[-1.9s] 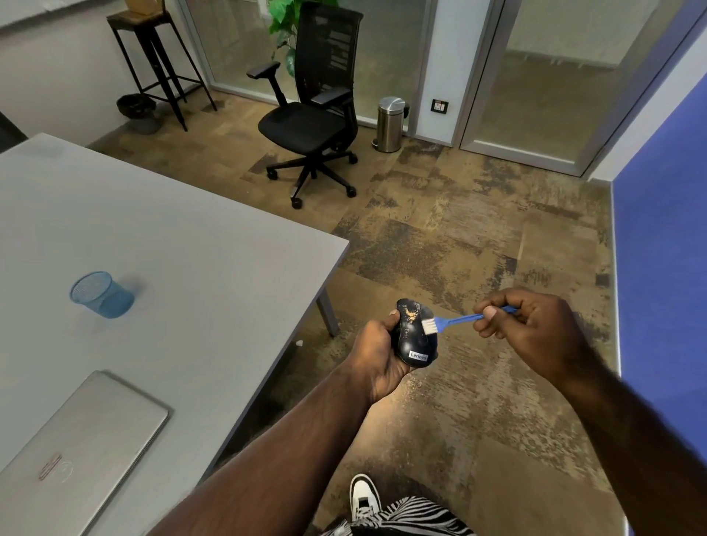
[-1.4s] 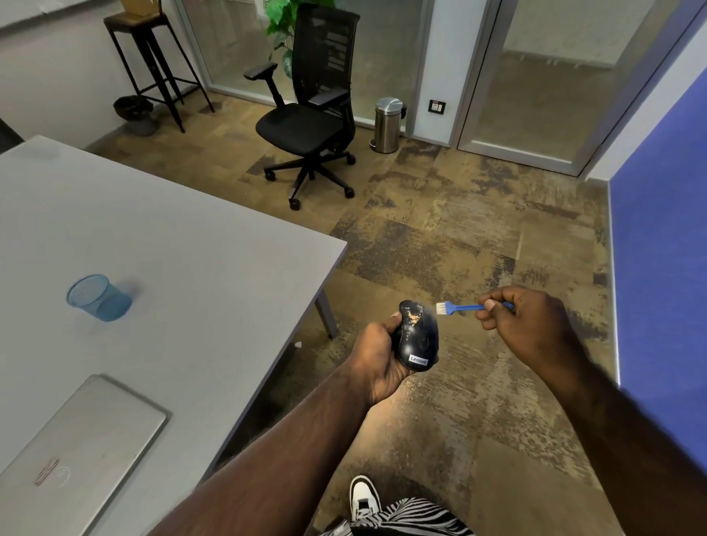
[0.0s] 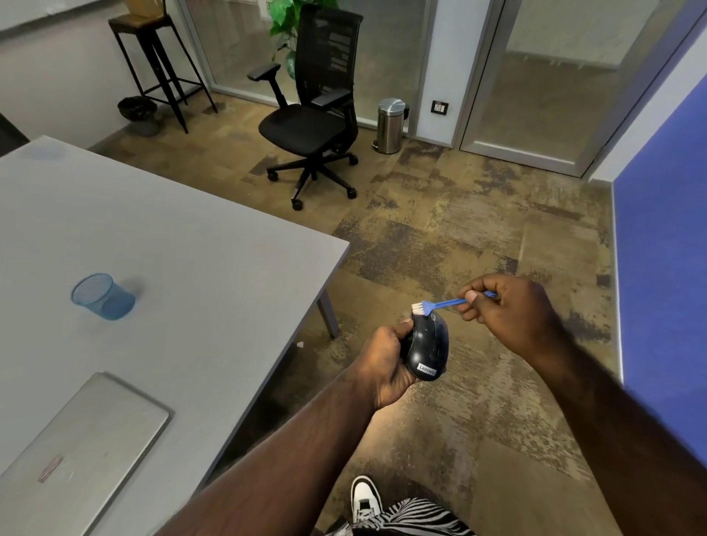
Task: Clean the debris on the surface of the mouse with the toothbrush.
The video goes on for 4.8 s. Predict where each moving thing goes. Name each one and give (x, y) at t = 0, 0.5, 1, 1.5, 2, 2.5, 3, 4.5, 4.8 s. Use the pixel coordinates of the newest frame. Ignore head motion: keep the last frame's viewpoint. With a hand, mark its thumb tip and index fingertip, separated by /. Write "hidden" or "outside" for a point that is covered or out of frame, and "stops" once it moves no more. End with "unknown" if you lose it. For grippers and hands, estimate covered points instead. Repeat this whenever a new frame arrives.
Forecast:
black computer mouse: (426, 345) (419, 339) (418, 334) (422, 337) (416, 339) (417, 338) (417, 338) (408, 329) (413, 330)
small blue brush with white bristles: (453, 302) (455, 321) (462, 335) (464, 295) (463, 305) (461, 307) (462, 303) (447, 319) (442, 311)
left hand: (414, 326)/(440, 329) (400, 320)/(428, 327) (400, 318)/(427, 320) (402, 320)/(430, 323) (399, 323)/(428, 324) (400, 322)/(428, 323) (401, 321)/(426, 324) (393, 311)/(416, 313) (401, 313)/(416, 304)
right hand: (470, 293)/(458, 296) (475, 307)/(462, 309) (481, 320)/(469, 322) (485, 292)/(470, 287) (484, 295)/(467, 294) (483, 296)/(468, 298) (482, 290)/(469, 294) (472, 315)/(457, 311) (469, 307)/(452, 302)

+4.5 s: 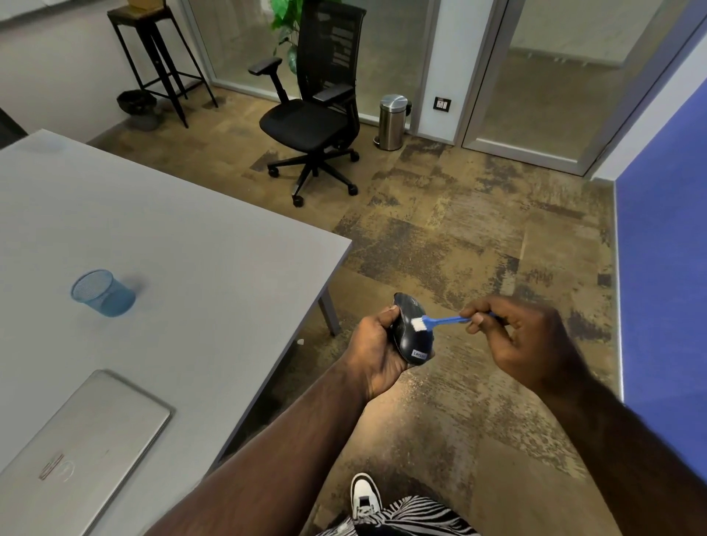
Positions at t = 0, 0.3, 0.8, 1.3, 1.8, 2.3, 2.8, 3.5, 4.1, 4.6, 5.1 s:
small blue brush with white bristles: (453, 320) (448, 312) (450, 325) (450, 307) (444, 301) (458, 299) (458, 311) (469, 295) (443, 334) (451, 307) (446, 296)
left hand: (398, 311)/(421, 313) (406, 314)/(421, 304) (405, 315)/(418, 303) (406, 316)/(425, 306) (410, 317)/(431, 315) (406, 315)/(428, 316) (398, 314)/(427, 319) (392, 317)/(428, 318) (386, 314)/(422, 310) (382, 312)/(418, 314) (388, 313)/(421, 317)
right hand: (478, 317)/(463, 312) (475, 308)/(458, 304) (475, 315)/(460, 312) (475, 301)/(456, 298) (464, 296)/(447, 295) (481, 297)/(462, 294) (482, 303)/(465, 301) (490, 292)/(470, 289) (471, 327)/(454, 324) (481, 310)/(461, 299) (476, 288)/(457, 286)

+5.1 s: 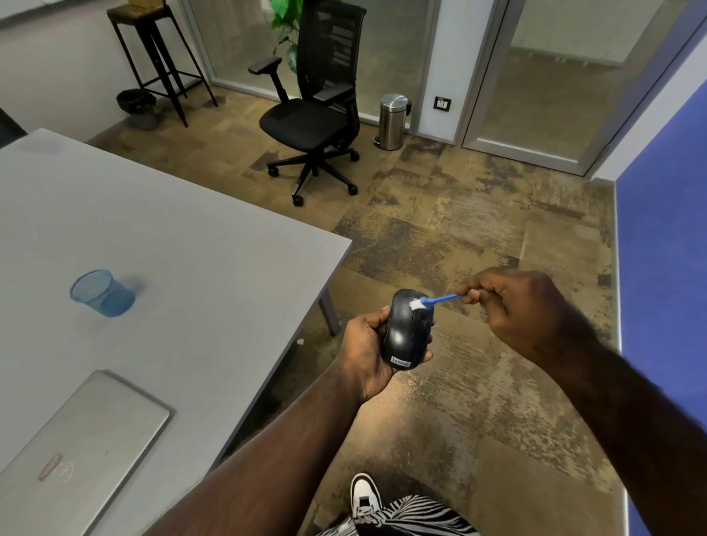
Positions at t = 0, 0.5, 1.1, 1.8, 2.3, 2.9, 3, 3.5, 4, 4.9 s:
small blue brush with white bristles: (447, 297) (443, 308) (447, 303) (434, 329) (431, 310) (440, 334) (451, 312) (447, 309) (452, 296) (454, 297)
left hand: (389, 314)/(422, 318) (391, 314)/(419, 317) (392, 314)/(420, 317) (389, 313)/(415, 314) (390, 311)/(417, 310) (384, 305)/(411, 302) (381, 304)/(410, 301) (379, 308)/(414, 307) (384, 312)/(418, 310) (384, 313)/(417, 312)
right hand: (478, 290)/(458, 287) (472, 299)/(451, 301) (474, 300)/(455, 298) (461, 324)/(441, 325) (458, 314)/(439, 306) (467, 326)/(447, 326) (483, 312)/(462, 306) (476, 309)/(458, 301) (476, 294)/(458, 290) (477, 291)/(456, 293)

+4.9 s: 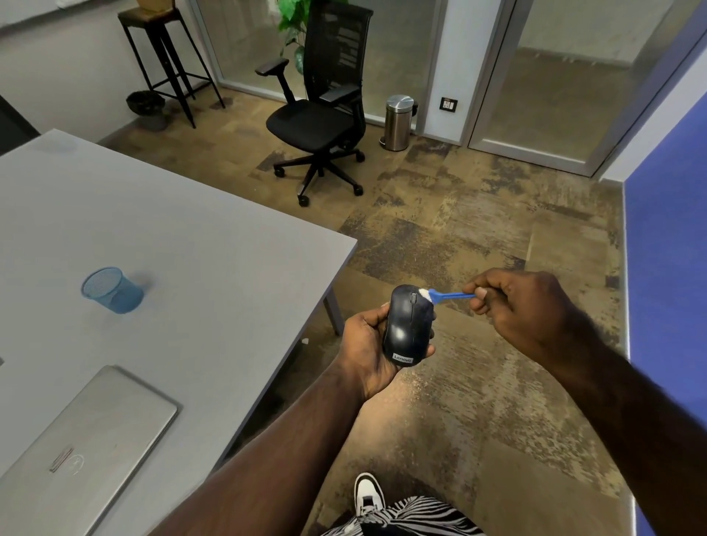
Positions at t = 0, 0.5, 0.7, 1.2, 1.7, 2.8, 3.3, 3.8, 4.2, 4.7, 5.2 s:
small blue brush with white bristles: (460, 295) (464, 292) (460, 292) (449, 324) (450, 298) (447, 303) (454, 301) (445, 331) (464, 286) (443, 290) (435, 309)
left hand: (390, 311)/(423, 310) (391, 311)/(423, 310) (392, 308)/(426, 307) (388, 307)/(420, 305) (388, 307)/(423, 307) (396, 310)/(422, 310) (390, 307)/(420, 307) (386, 303)/(417, 301) (391, 307)/(427, 306) (399, 305)/(423, 308) (391, 300)/(411, 292)
right hand: (482, 289)/(462, 291) (491, 284)/(468, 281) (487, 284)/(468, 282) (476, 311)/(460, 312) (480, 296)/(463, 292) (475, 295)/(459, 296) (480, 298)/(466, 294) (475, 323)/(457, 323) (491, 287)/(475, 284) (473, 294)/(454, 289) (462, 313)/(444, 306)

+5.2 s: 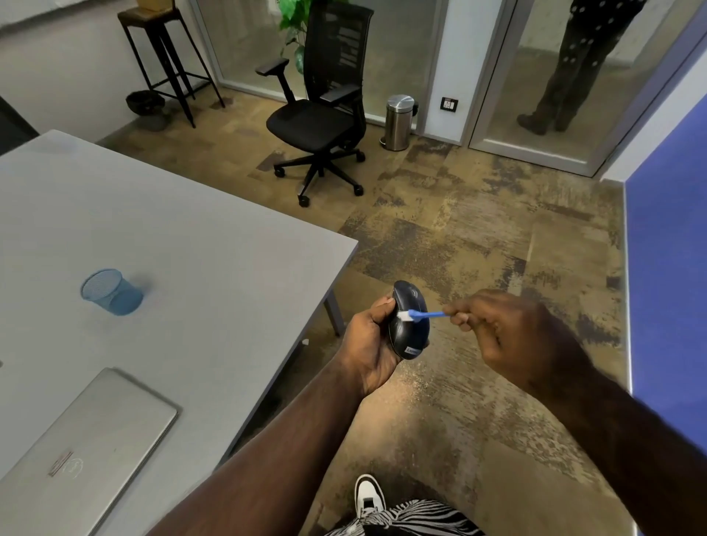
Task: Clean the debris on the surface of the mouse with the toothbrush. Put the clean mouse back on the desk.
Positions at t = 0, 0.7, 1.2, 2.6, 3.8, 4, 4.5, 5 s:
black computer mouse: (408, 320) (407, 319) (415, 317) (401, 317) (395, 318) (385, 314) (322, 319) (220, 335)
small blue brush with white bristles: (436, 314) (428, 329) (453, 316) (449, 293) (454, 283) (469, 266) (400, 251) (228, 287)
left hand: (392, 303)/(412, 295) (393, 303)/(408, 300) (400, 295)/(425, 296) (383, 297)/(415, 300) (379, 302)/(406, 300) (375, 303)/(400, 299) (312, 311)/(322, 304) (213, 336)/(213, 326)
right hand: (464, 318)/(446, 311) (455, 334)/(439, 329) (480, 318)/(464, 313) (476, 289)/(457, 287) (475, 277)/(461, 280) (491, 267)/(475, 258) (416, 267)/(405, 264) (245, 301)/(234, 310)

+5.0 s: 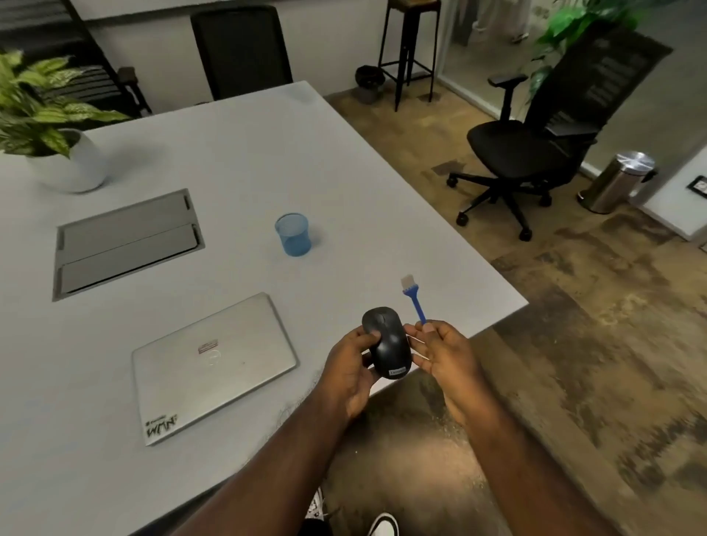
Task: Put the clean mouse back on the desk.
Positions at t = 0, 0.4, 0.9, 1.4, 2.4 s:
black computer mouse: (387, 343) (343, 319) (332, 310) (330, 313) (322, 308)
small blue brush with white bristles: (416, 303) (360, 287) (344, 286) (338, 291) (321, 235)
left hand: (378, 338)/(379, 326) (339, 323)/(342, 313) (329, 311)/(328, 309) (327, 314)/(325, 313) (239, 322)/(236, 308)
right hand: (426, 325)/(411, 327) (369, 303)/(358, 306) (354, 298)/(344, 300) (349, 302)/(341, 306) (330, 236)/(331, 237)

